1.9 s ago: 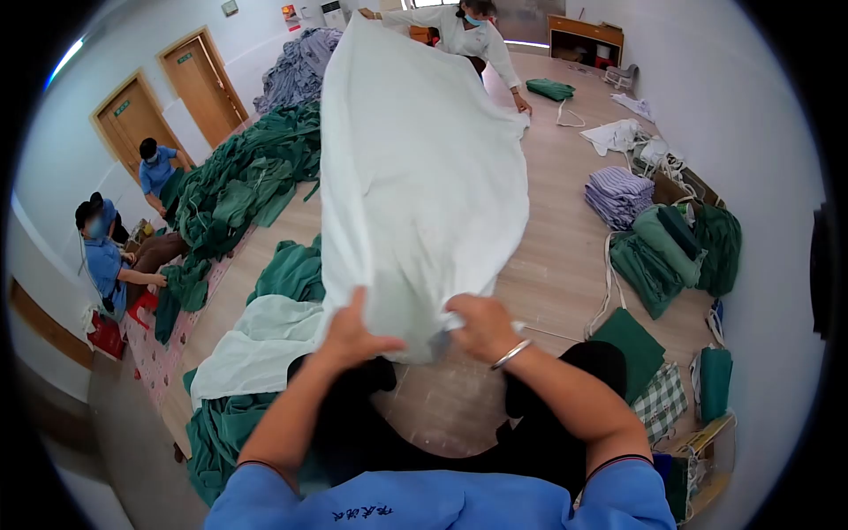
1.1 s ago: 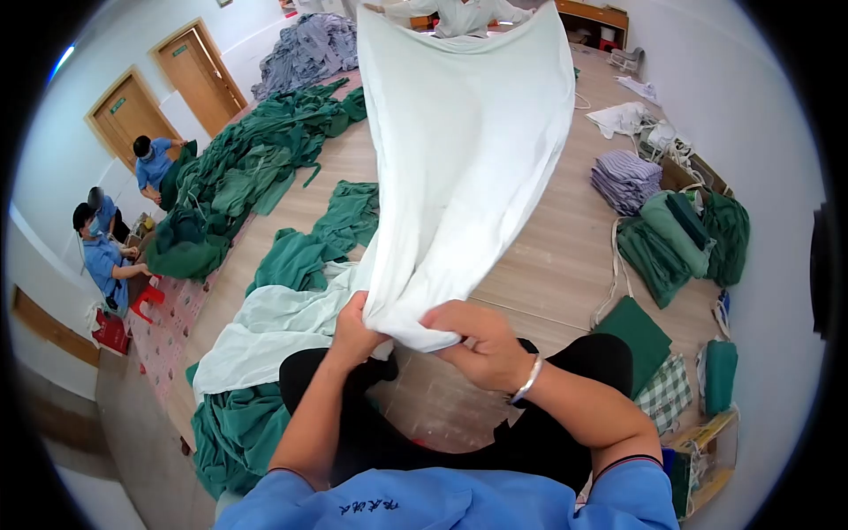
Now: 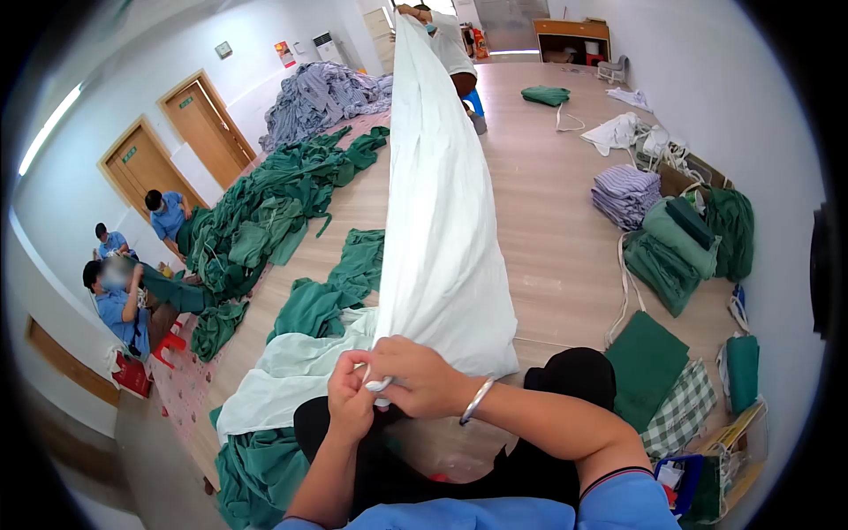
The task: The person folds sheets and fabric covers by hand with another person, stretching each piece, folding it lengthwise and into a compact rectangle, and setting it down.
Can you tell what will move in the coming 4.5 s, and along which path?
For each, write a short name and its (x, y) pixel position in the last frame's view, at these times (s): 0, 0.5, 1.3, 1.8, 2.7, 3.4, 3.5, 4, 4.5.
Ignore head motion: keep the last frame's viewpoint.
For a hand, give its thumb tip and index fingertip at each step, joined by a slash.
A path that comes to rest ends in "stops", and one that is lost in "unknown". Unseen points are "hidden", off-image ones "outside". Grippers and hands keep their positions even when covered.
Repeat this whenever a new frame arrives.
pale white fabric cover: (444, 212) (356, 219) (402, 251) (445, 200) (400, 225) (435, 194) (445, 193) (466, 147) (406, 160)
left hand: (380, 375)/(370, 354) (361, 393)/(345, 363) (458, 367)/(445, 351) (463, 362)/(463, 354) (317, 341)/(314, 337) (341, 356)/(341, 348) (374, 359)/(372, 355) (483, 236)/(489, 220) (247, 155)/(264, 142)
right hand: (376, 382)/(379, 378) (381, 407)/(338, 366) (589, 200)/(564, 246) (760, 152)/(753, 189) (703, 267)/(707, 277) (666, 304)/(677, 302) (665, 294)/(676, 292) (553, 275)/(545, 250) (519, 318)/(504, 326)

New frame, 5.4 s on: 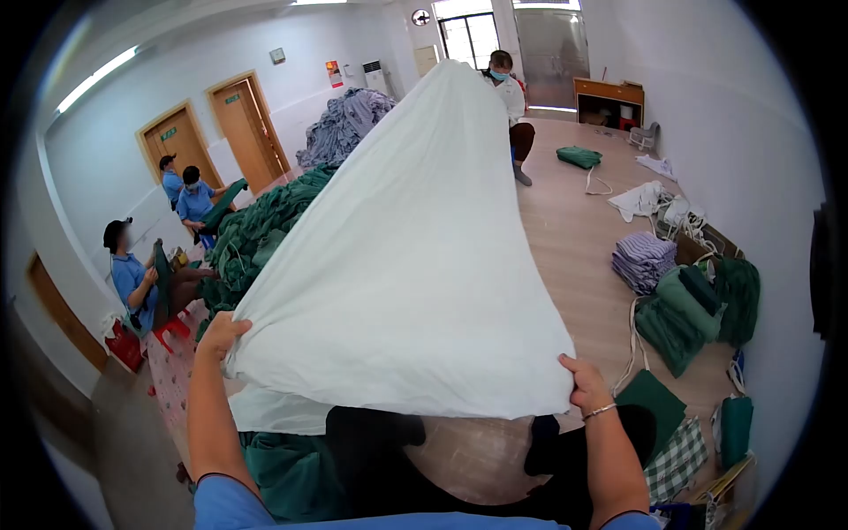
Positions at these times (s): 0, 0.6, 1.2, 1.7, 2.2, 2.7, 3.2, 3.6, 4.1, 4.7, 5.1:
pale white fabric cover: (417, 245) (460, 265) (508, 249) (492, 257) (446, 237) (469, 269) (487, 287) (512, 296) (508, 300) (503, 298) (507, 335)
left hand: (251, 322)/(253, 319) (315, 326)/(319, 331) (503, 338)/(504, 344) (429, 340)/(440, 330) (419, 314)/(428, 308) (352, 350)/(359, 345) (429, 377)/(436, 373) (483, 409)/(484, 409) (477, 422)/(477, 421) (492, 409)/(493, 407) (454, 453)/(455, 455)
right hand: (564, 352)/(556, 353) (602, 346)/(597, 338) (488, 373)/(495, 359) (485, 367)/(484, 372) (474, 376)/(465, 392) (522, 355)/(498, 353) (554, 336)/(549, 331) (590, 404)/(592, 398) (575, 408)/(576, 406) (582, 397)/(586, 395) (559, 358)/(563, 359)

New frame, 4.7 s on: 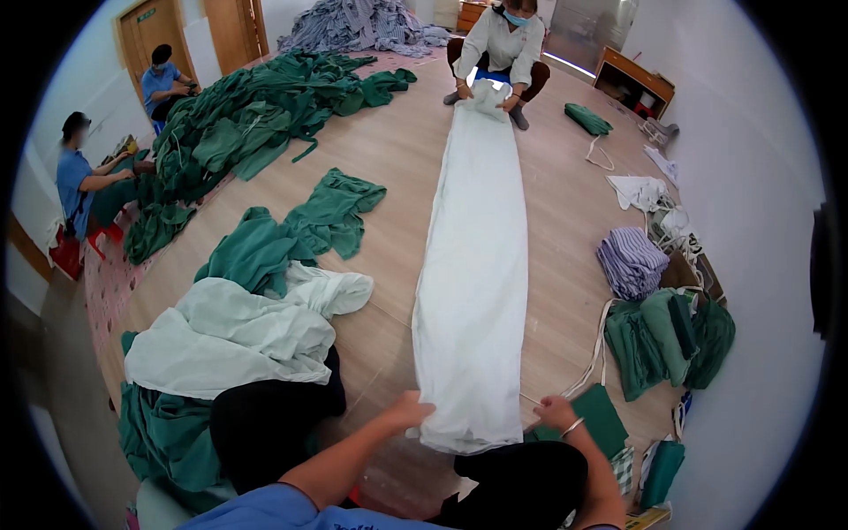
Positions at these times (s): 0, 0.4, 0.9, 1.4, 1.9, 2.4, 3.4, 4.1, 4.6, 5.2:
pale white fabric cover: (473, 265) (464, 303) (469, 302) (466, 330) (468, 336) (487, 332) (467, 314) (381, 403) (454, 398) (574, 476)
left hand: (431, 405)/(432, 400) (379, 429)/(379, 429) (397, 340)/(393, 343) (418, 321)/(414, 325) (405, 306)/(405, 320) (422, 299)/(438, 300) (415, 408)/(411, 410) (434, 369)/(459, 326) (270, 404)/(279, 350) (163, 419)/(185, 296)
right hand: (535, 409)/(539, 406) (527, 371)/(529, 371) (523, 374)/(524, 377) (504, 322)/(517, 328) (495, 282)/(487, 285) (545, 339)/(532, 325) (494, 419)/(492, 419) (450, 358)/(405, 254) unknown

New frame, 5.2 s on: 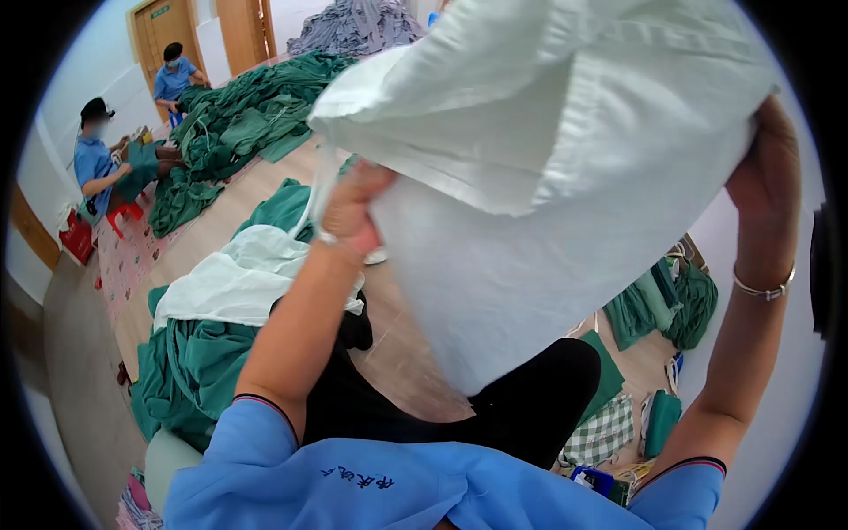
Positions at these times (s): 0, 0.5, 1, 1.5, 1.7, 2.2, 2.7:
pale white fabric cover: (543, 192) (520, 151) (531, 95) (461, 243) (488, 169) (532, 136) (473, 257)
left hand: (361, 154)/(376, 121) outside (355, 73)/(351, 57) (408, 128)/(407, 126) outside (395, 132)/(401, 140) (417, 293)/(420, 293)
right hand: (754, 84)/(721, 62) (662, 65)/(658, 60) (640, 171)/(640, 148) (552, 193)/(551, 181) (635, 55)/(637, 51) (608, 242)/(609, 220) (522, 324)/(518, 319)

